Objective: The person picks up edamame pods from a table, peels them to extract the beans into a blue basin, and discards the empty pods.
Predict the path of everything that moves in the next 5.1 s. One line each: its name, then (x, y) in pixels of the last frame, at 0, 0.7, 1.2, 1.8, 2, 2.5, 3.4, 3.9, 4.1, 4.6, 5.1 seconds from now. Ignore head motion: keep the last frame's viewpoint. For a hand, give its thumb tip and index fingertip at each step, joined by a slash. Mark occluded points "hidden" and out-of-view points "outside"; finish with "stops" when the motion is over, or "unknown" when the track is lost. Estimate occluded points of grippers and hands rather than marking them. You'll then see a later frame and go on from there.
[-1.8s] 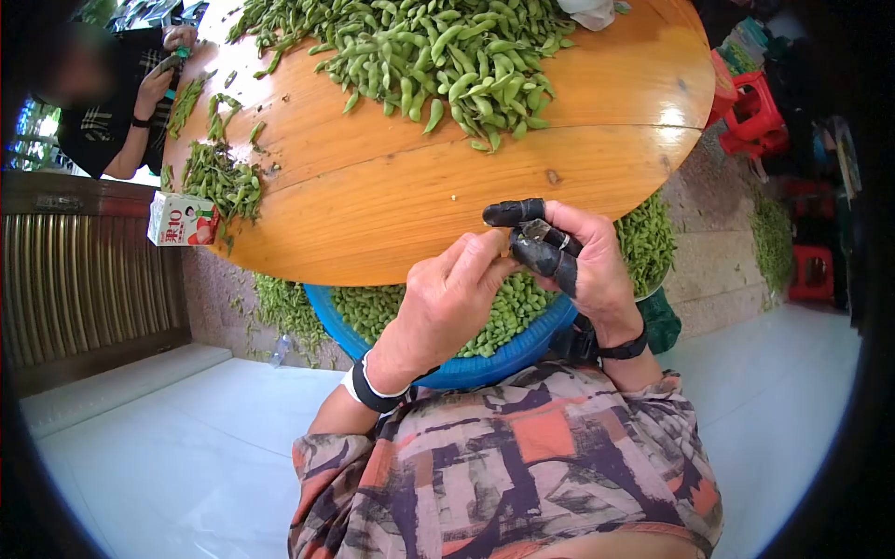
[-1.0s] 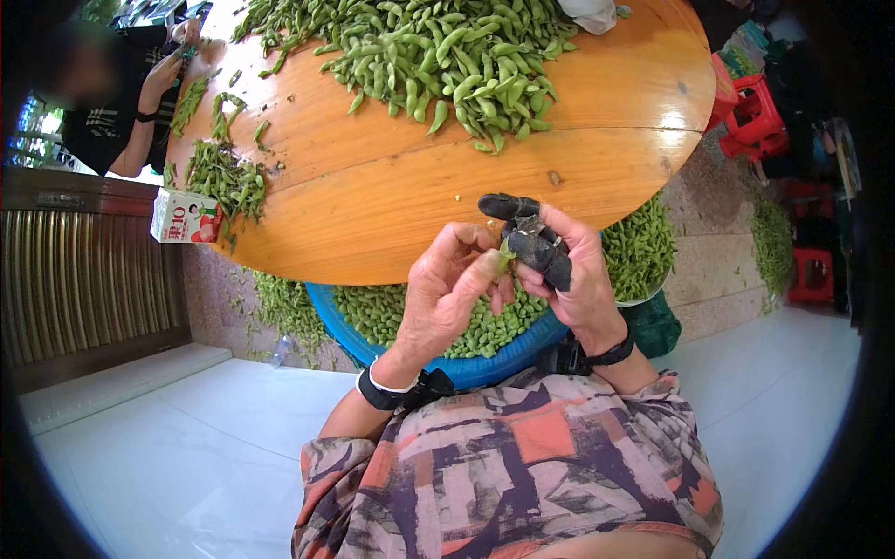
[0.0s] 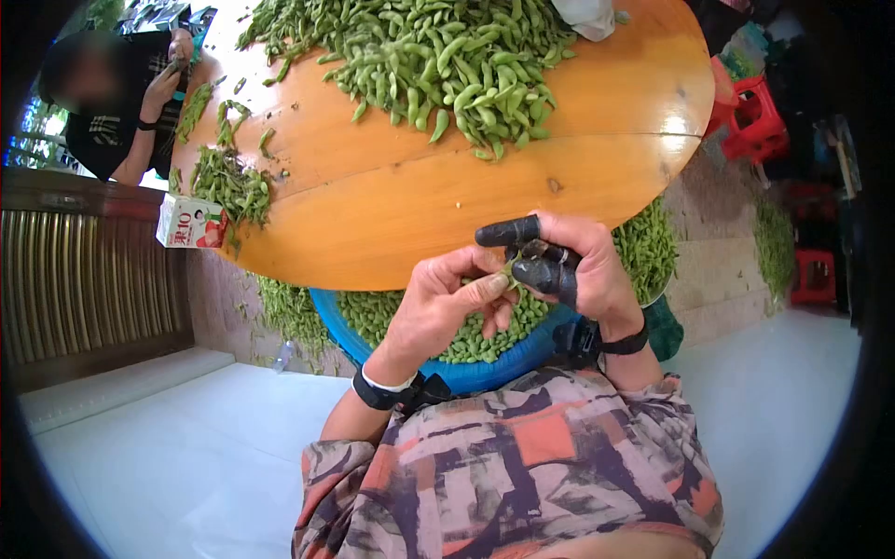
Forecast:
green edamame pod: hidden hidden (509, 151) (507, 236) (505, 245) (515, 257) (494, 256) (499, 237) stops
left hand: (499, 273)/(506, 278) (487, 196)/(489, 180) (482, 169)/(480, 156) (500, 246)/(501, 248) (496, 252)/(498, 252) (507, 268)/(508, 274) (487, 263)/(489, 264) (503, 250)/(518, 245) (497, 238)/(516, 241) (478, 230)/(496, 229) (484, 230)/(499, 235)
right hand: (521, 277)/(495, 239) (682, 255)/(681, 237) (590, 222)/(571, 188) (529, 262)/(512, 225) (535, 271)/(526, 250) (539, 266)/(525, 262) (531, 271)/(518, 239) (520, 260)/(511, 219) (526, 257)/(512, 223) (510, 257)/(509, 208) (512, 252)/(505, 210)

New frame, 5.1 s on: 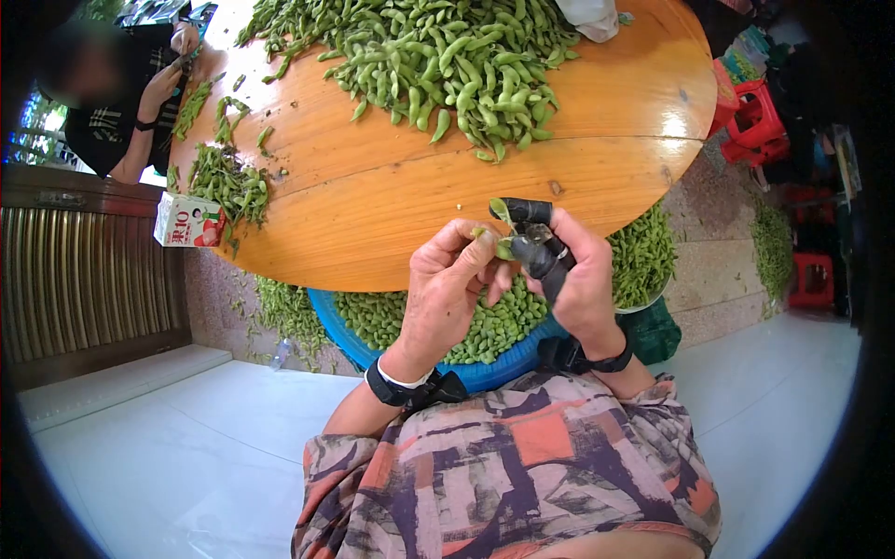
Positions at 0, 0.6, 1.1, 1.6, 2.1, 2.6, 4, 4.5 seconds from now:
green edamame pod: (442, 126) (442, 126) (443, 117) (498, 221) (499, 250) (513, 254) hidden hidden
left hand: (485, 233)/(500, 238) (508, 259)/(523, 252) (429, 122)/(423, 112) (484, 232)/(488, 231) (487, 257)/(486, 254) (510, 270)/(510, 266) (406, 113)/(396, 107) (485, 252)/(482, 244)
right hand: (513, 255)/(507, 213) (538, 259)/(527, 197) (697, 245)/(691, 217) (530, 248)/(510, 215) (525, 261)/(505, 242) (532, 273)/(519, 243) (671, 264)/(658, 223) (516, 249)/(495, 225)

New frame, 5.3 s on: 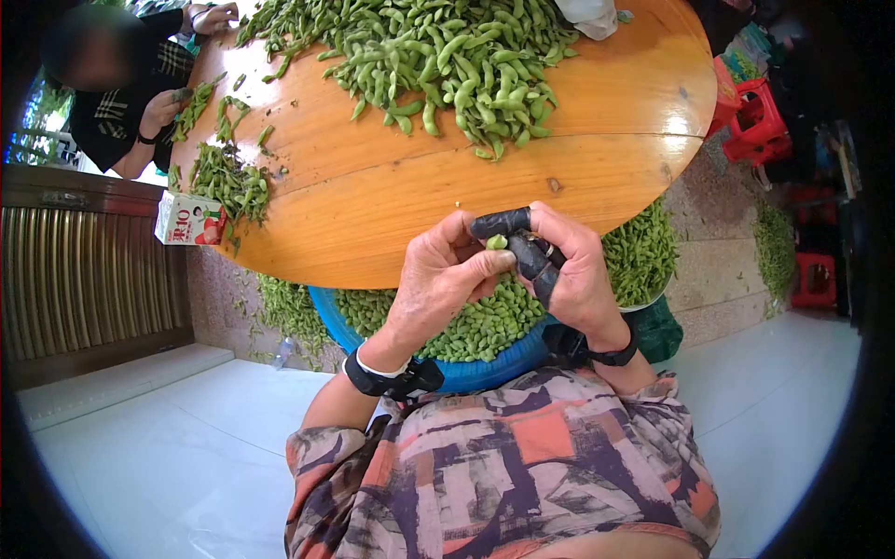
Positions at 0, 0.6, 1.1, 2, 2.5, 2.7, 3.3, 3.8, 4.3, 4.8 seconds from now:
green edamame pod: (496, 245) (487, 228) (473, 235) hidden hidden hidden hidden hidden hidden hidden
green edamame pod: hidden hidden hidden hidden (480, 196) (496, 207) (523, 238) (512, 238) (483, 219) (492, 215)
left hand: (506, 250)/(504, 243) (482, 228)/(505, 230) (472, 228)/(502, 213) (406, 128)/(396, 116) (468, 211)/(475, 214) (484, 224)/(489, 218) (494, 248)/(509, 243) (500, 234)/(506, 220) (480, 225)/(507, 201) (484, 226)/(505, 189)
right hand: (520, 247)/(496, 234) (517, 259)/(511, 226) (507, 257)/(495, 216) (629, 234)/(609, 200) (522, 222)/(503, 215) (521, 226)/(498, 216) (549, 237)/(527, 236) (546, 261)/(534, 232) (493, 276)/(501, 224) (522, 262)/(518, 216)

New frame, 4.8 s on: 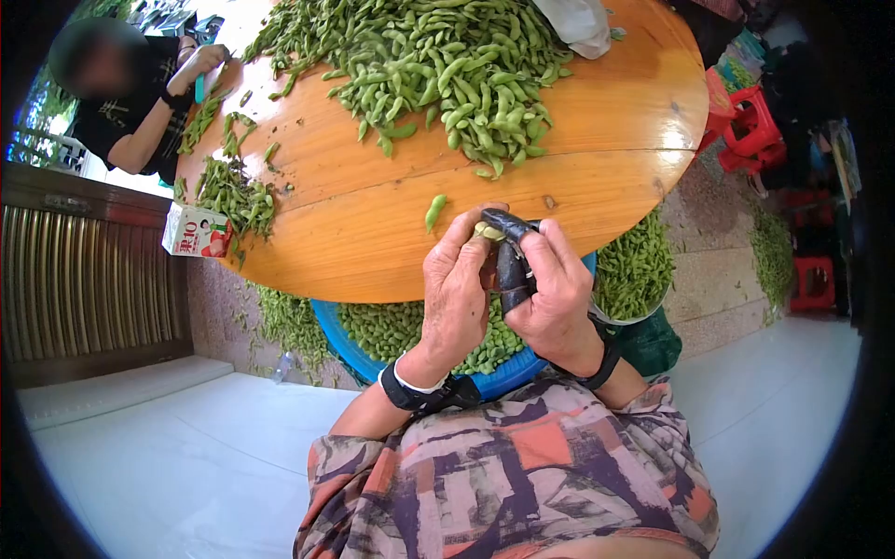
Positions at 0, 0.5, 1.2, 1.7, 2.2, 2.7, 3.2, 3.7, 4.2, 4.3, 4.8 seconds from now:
green edamame pod: (489, 232) (493, 229) (506, 239) (495, 239) (535, 251) hidden hidden hidden hidden hidden hidden
green edamame pod: (435, 212) (435, 212) (435, 212) (435, 212) (435, 212) (438, 206) (512, 250) (514, 261) (508, 251) (503, 249) (494, 246)
left hand: (482, 242)/(502, 207) (481, 232)/(492, 206) (499, 249)/(501, 265) (493, 246)/(507, 260) (519, 297)/(527, 289) (432, 218)/(424, 204) (498, 257)/(507, 258) (494, 255)/(503, 263) (505, 261)/(500, 276) (497, 255)/(501, 280) (495, 267)/(509, 261)
right hand: (519, 276)/(514, 232) (511, 268)/(502, 221) (523, 251)/(509, 221) (509, 252)/(497, 227) (555, 257)/(543, 222) (682, 252)/(672, 219) (532, 268)/(511, 236) (550, 243)/(517, 252) (540, 281)/(526, 254) (538, 286)/(523, 256) (521, 289)/(515, 247)

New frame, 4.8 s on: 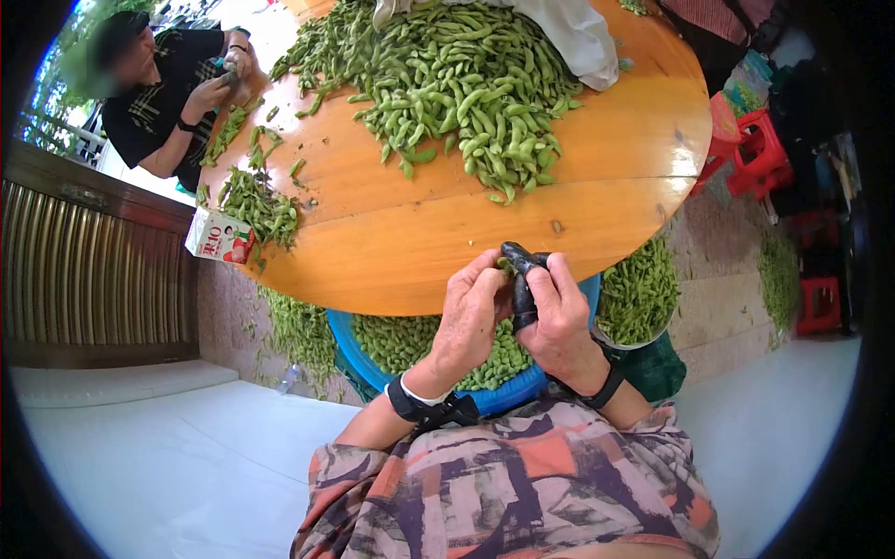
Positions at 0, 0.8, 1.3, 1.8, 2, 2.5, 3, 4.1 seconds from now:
green edamame pod: (503, 266) (653, 294) hidden hidden hidden hidden hidden hidden
green edamame pod: hidden hidden (407, 100) (514, 219) (516, 226) (529, 249) (515, 263) (474, 250)
left hand: (504, 285)/(518, 280) (515, 344)/(530, 329) (418, 107)/(408, 104) (500, 240)/(494, 231) (505, 242)/(497, 240) (513, 256)/(511, 252) (505, 261)/(510, 238) (465, 239)/(477, 239)
right hand: (527, 307)/(523, 267) (675, 297)/(661, 275) (663, 279)/(647, 239) (537, 234)/(513, 224) (543, 236)/(513, 230) (552, 255)/(532, 253) (549, 279)/(534, 258) (499, 274)/(491, 241)

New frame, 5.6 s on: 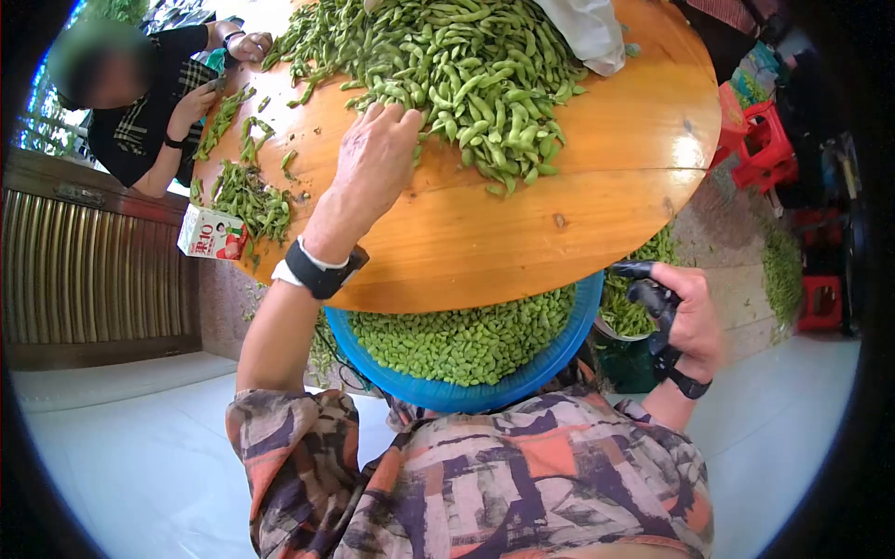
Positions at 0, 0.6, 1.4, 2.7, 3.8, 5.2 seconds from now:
green edamame pod: hidden (507, 255) (516, 279) (510, 265) hidden hidden
left hand: (402, 139)/(409, 134) (502, 260)/(499, 259) (508, 283)/(511, 282) (498, 261)/(516, 270) (500, 337)/(509, 325) (500, 276)/(502, 278)
right hand: (646, 292)/(630, 265) (534, 280)/(511, 244) (545, 280)/(529, 273) (536, 272)/(517, 245) (637, 297)/(632, 274) (541, 267)/(519, 270)

